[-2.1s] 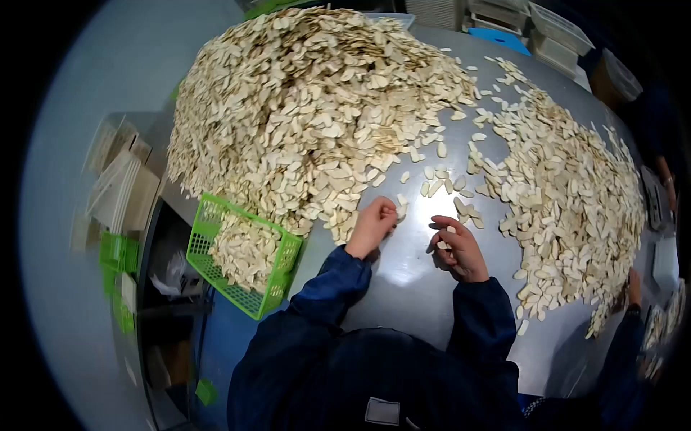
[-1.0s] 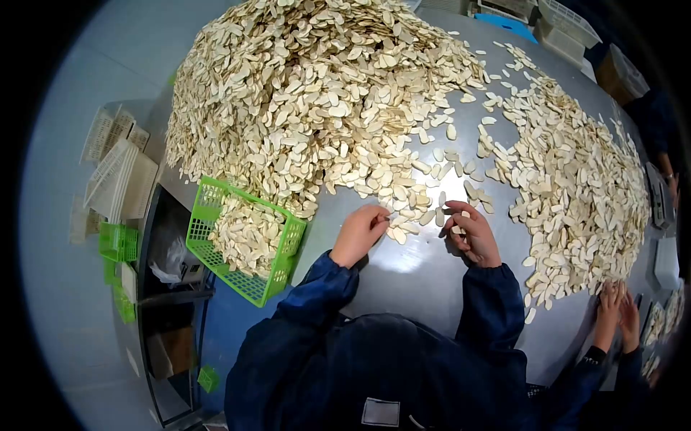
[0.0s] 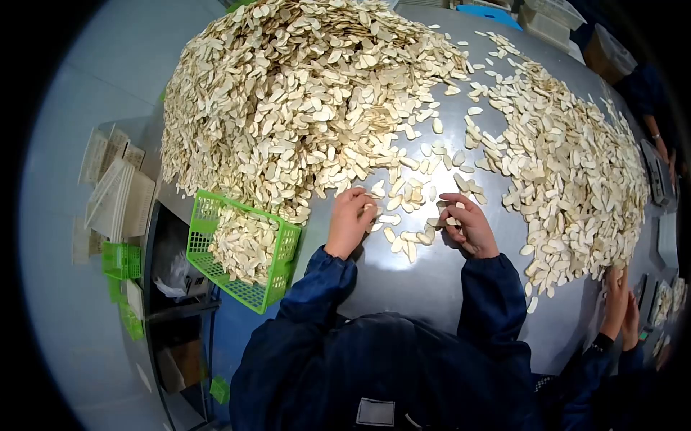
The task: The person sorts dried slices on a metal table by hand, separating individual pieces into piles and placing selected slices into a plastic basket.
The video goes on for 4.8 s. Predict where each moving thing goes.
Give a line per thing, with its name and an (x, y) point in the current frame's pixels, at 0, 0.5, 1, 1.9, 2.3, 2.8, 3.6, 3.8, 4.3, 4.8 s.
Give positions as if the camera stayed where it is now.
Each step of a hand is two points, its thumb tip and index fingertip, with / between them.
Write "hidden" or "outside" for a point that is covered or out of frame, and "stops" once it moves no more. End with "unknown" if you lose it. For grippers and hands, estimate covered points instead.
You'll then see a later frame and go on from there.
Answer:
handful of dried slices: (453, 220) (453, 219) (442, 226) (398, 279) (481, 229) (472, 233) (396, 272) (396, 269) (399, 274) (384, 290)
left hand: (375, 208)/(373, 203) (391, 200)/(388, 196) (408, 213)/(409, 207) (364, 227)/(360, 208) (323, 219)/(324, 213) (331, 228)/(329, 225) (334, 246)/(330, 233) (362, 257)/(366, 245) (360, 231)/(356, 227) (375, 208)/(368, 205)
right hand: (450, 211)/(442, 198) (450, 211)/(442, 198) (432, 219)/(427, 210) (391, 281)/(380, 262) (476, 214)/(473, 197) (465, 216)/(459, 203) (388, 263)/(379, 263) (388, 257)/(378, 252) (391, 263)/(381, 263) (372, 284)/(366, 284)

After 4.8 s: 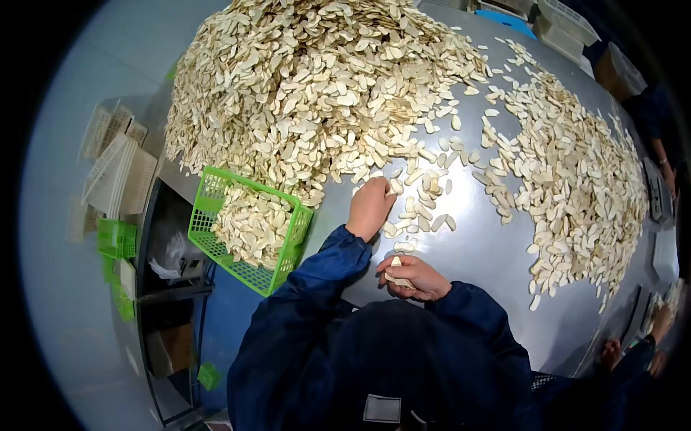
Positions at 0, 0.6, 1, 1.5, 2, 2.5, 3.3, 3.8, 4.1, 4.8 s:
handful of dried slices: (398, 278) (404, 273) (409, 267) (394, 282) (499, 236) (479, 228) (435, 248) (495, 224) (487, 226) (485, 222)
left hand: (393, 196)/(385, 193) (387, 205)/(392, 194) (389, 208)/(385, 201) (362, 202)/(358, 187) (409, 163)/(402, 144) (424, 145)/(422, 139) (382, 189)/(375, 167) (371, 188)/(379, 176) (386, 159)/(399, 150) (408, 222)/(407, 210)
right hand: (388, 271)/(380, 270) (397, 260)/(387, 263) (403, 251)/(392, 258) (383, 273)/(372, 264) (508, 213)/(501, 195) (481, 216)/(472, 201) (427, 230)/(416, 220) (501, 201)/(494, 187) (491, 202)/(482, 189) (488, 201)/(479, 192)

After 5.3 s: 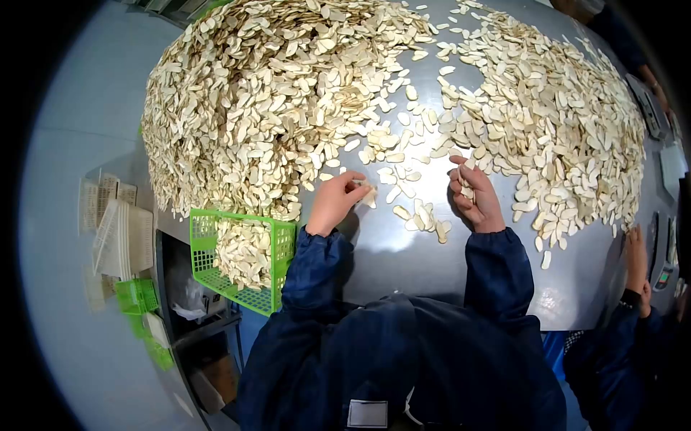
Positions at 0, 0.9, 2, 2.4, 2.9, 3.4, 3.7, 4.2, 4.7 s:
handful of dried slices: (466, 190) (457, 196) (478, 188) (490, 183) stops
thin pale dried slice: hidden hidden hidden hidden hidden (395, 168) (393, 166) (415, 174) (415, 170)
left hand: (366, 185)/(362, 178) (381, 157)/(367, 139) (340, 198)/(335, 196) (402, 188)/(398, 185) (419, 214)/(423, 205) (400, 179)/(397, 168) (397, 171)/(393, 165) (417, 177)/(414, 176) (409, 184)/(407, 179)
right hand: (463, 164)/(453, 158) (451, 179)/(439, 174) (476, 171)/(468, 162) (490, 164)/(482, 155) (489, 163)/(476, 153) stops

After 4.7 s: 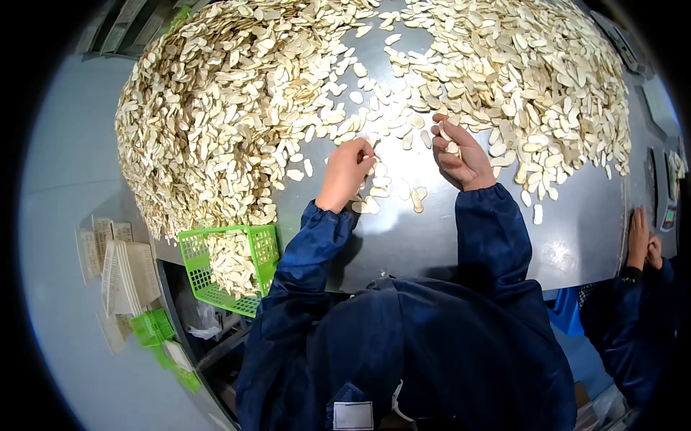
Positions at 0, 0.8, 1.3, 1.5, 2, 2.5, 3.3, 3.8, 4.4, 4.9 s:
handful of dried slices: (451, 144) (451, 144) (452, 144) (446, 146) (407, 176) (463, 137) (362, 232) (336, 214) (311, 211) (315, 207)
long tan dried slice: (417, 201) (417, 201) (424, 216) (413, 207) (394, 190) hidden hidden hidden hidden hidden
left hand: (372, 161)/(369, 157) (408, 199)/(411, 184) (415, 218)/(409, 214) (405, 211)/(405, 214) (389, 193)/(390, 196) (380, 228)/(382, 225) (308, 202)/(316, 198) (332, 193)/(344, 184) (305, 189)/(305, 191) (303, 189)/(308, 176)
right hand: (446, 124)/(433, 118) (445, 124)/(432, 119) (446, 123)/(436, 117) (438, 128)/(428, 122) (395, 176)/(389, 172) (468, 111)/(461, 105) (349, 220)/(343, 221) (332, 189)/(332, 186) (381, 148)/(388, 144) (342, 155)/(345, 153)

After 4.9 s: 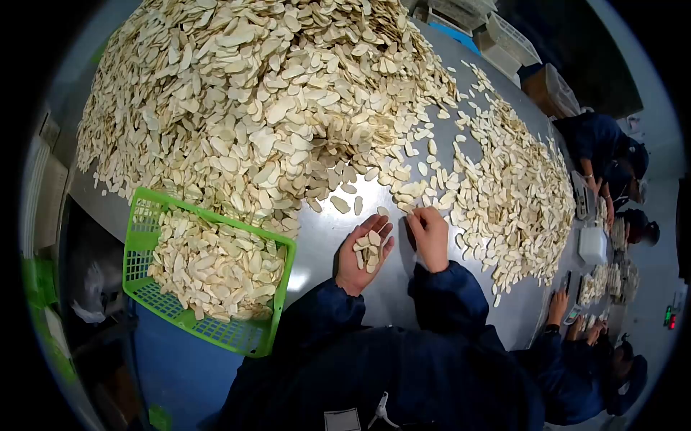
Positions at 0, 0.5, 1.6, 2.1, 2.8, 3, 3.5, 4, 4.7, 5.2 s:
left hand: (360, 226)/(375, 218) (362, 227)/(368, 234) (361, 230)/(376, 224) (362, 229)/(371, 230) (361, 230)/(369, 231) (361, 229)/(370, 232) (369, 229)/(376, 243) (363, 227)/(369, 241) stops
right hand: (412, 216)/(413, 215) (405, 177)/(406, 171) (433, 194)/(436, 185) (444, 199)/(441, 196) (474, 206)/(476, 194) (517, 214)/(522, 203) (387, 127)/(395, 107) (441, 176)/(431, 170) (399, 182)/(394, 177) (430, 168)/(426, 159)

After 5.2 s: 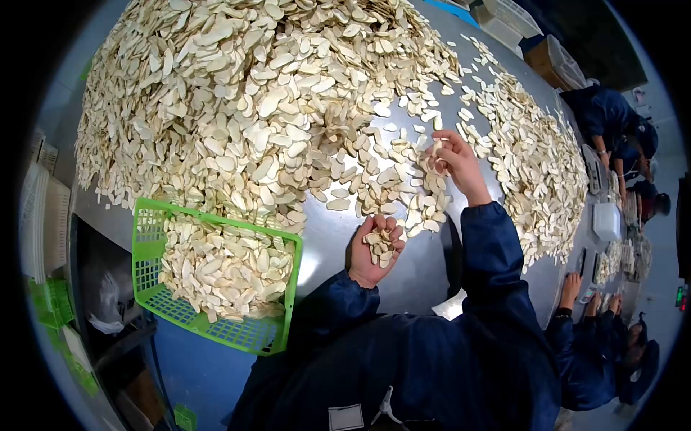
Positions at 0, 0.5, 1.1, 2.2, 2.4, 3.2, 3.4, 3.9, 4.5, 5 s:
handful of dried slices: (379, 246) (382, 246) (381, 258) (376, 253) (377, 254) (377, 252) (379, 256) (390, 265) (390, 267) (386, 263)
left hand: (372, 216)/(376, 231) (372, 218)/(381, 224) (371, 231)/(382, 234) (363, 231)/(375, 223) (364, 231)/(377, 224) (363, 228)/(377, 218) (366, 232)/(379, 225) (382, 240)/(397, 238) (380, 242)/(400, 239) (376, 238)/(395, 234)
right hand: (438, 149)/(433, 139) (420, 177)/(424, 175) (412, 180)/(418, 180) (392, 194)/(390, 189) (398, 177)/(399, 175) (402, 207)/(405, 207) (386, 202)/(386, 186) (423, 172)/(421, 160) (403, 197)/(408, 195) (374, 184)/(380, 182)

